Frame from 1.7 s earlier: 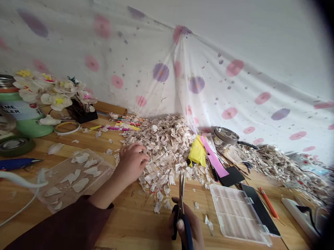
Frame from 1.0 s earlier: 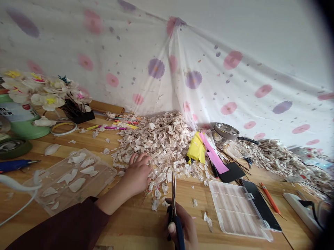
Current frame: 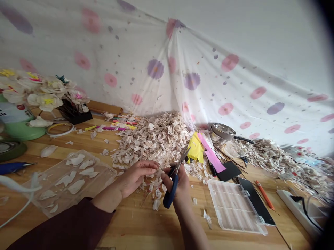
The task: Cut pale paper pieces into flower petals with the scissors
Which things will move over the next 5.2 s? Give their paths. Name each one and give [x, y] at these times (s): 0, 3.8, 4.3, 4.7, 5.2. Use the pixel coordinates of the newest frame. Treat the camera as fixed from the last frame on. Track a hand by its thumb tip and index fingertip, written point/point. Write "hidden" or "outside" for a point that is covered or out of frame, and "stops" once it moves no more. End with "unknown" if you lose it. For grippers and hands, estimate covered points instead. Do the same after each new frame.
blue-handled scissors: [175, 174] hidden [181, 165] stops
left hand: [156, 170]/[157, 170] [152, 139]/[156, 138] [152, 125]/[155, 121] [155, 146]/[158, 137] [156, 149]/[173, 155]

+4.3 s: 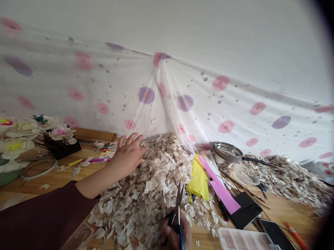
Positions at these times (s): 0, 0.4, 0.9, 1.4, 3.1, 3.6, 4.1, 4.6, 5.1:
blue-handled scissors: [177, 215] [178, 215] [176, 214] [176, 215] hidden hidden hidden [189, 223] [192, 222]
left hand: [141, 157]/[145, 152] [144, 185]/[149, 171] [146, 188]/[168, 195] [149, 142]/[161, 136] [169, 159]/[169, 159] [160, 154]/[165, 154] [166, 156]/[167, 160] [166, 166]/[169, 163] [165, 184]/[170, 182]

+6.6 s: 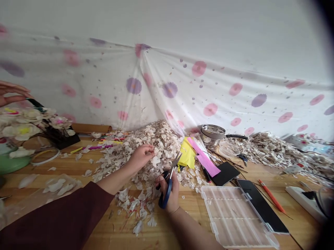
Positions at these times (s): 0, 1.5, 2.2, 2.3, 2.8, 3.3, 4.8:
blue-handled scissors: [169, 178] [152, 192] [151, 189] [148, 192] [140, 202] [138, 203] [151, 190]
pale paper petal piece: [156, 151] [143, 190] [136, 181] [132, 177] [128, 174] [125, 173] [143, 188]
left hand: [156, 152]/[155, 156] [137, 190]/[142, 192] [135, 178]/[137, 183] [132, 175]/[134, 179] [128, 175]/[128, 180] [126, 176]/[125, 181] [138, 196]/[138, 197]
right hand: [161, 175]/[163, 172] [146, 193]/[148, 182] [142, 192]/[146, 182] [139, 199]/[141, 187] [132, 216]/[134, 190] [129, 215]/[130, 199] [140, 196]/[145, 186]

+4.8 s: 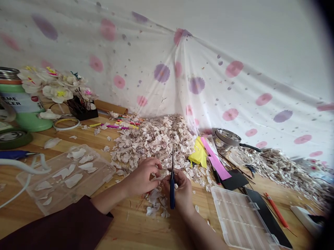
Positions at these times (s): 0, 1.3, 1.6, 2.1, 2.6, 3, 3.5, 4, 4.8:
blue-handled scissors: [172, 178] [173, 179] [179, 175] [172, 179] [164, 186] [163, 183] [164, 182] [165, 183] [163, 185]
pale paper petal piece: [164, 174] [165, 175] [164, 174] [154, 158] [151, 157] [151, 161] stops
left hand: [157, 181]/[158, 182] [164, 175]/[162, 176] [166, 179]/[164, 181] [157, 161]/[155, 163] [155, 158]/[152, 160] [156, 162]/[157, 165] [157, 164]/[155, 166] [157, 164]/[156, 164] [157, 161]/[154, 164]
right hand: [161, 181]/[167, 173] [161, 180]/[169, 170] [168, 175]/[175, 167] [162, 183]/[167, 174] [160, 191]/[161, 176] [161, 186]/[162, 170] [161, 186]/[163, 170] [163, 185]/[163, 171] [158, 188]/[159, 177]

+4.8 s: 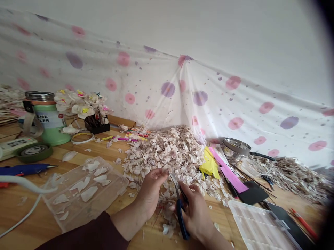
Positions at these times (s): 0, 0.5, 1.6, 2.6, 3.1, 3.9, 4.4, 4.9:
blue-handled scissors: [179, 200] [178, 200] [176, 197] [193, 189] [194, 188] [190, 194] [187, 199] [183, 201]
pale paper petal piece: [167, 173] [165, 173] hidden [177, 191] [177, 189] [176, 189] [166, 170] [166, 170]
right hand: [173, 203]/[174, 191] [175, 201]/[174, 185] [173, 203]/[172, 187] [180, 192]/[186, 181] [182, 189]/[188, 182] unknown

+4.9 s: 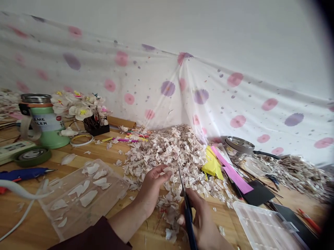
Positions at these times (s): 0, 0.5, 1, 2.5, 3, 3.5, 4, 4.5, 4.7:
blue-handled scissors: [186, 202] [182, 204] [183, 203] [184, 204] [182, 206] [188, 194] [190, 195] [191, 191] [193, 194]
pale paper petal piece: [168, 170] [169, 172] [169, 172] [170, 172] [166, 173] [173, 186] [177, 195] [180, 190] [173, 178]
left hand: [172, 171]/[171, 170] [174, 175]/[173, 170] [173, 174]/[173, 170] [174, 176]/[175, 174] [170, 179]/[174, 177] [175, 193]/[173, 194] [174, 202]/[174, 207] [180, 195]/[179, 198] [177, 180]/[176, 186]
right hand: [174, 215]/[178, 203] [173, 208]/[177, 206] [173, 208]/[176, 206] [174, 212]/[176, 208] [173, 215]/[175, 212] [176, 200]/[180, 191] [178, 196]/[183, 186] [180, 195]/[185, 188] [183, 195]/[184, 189]

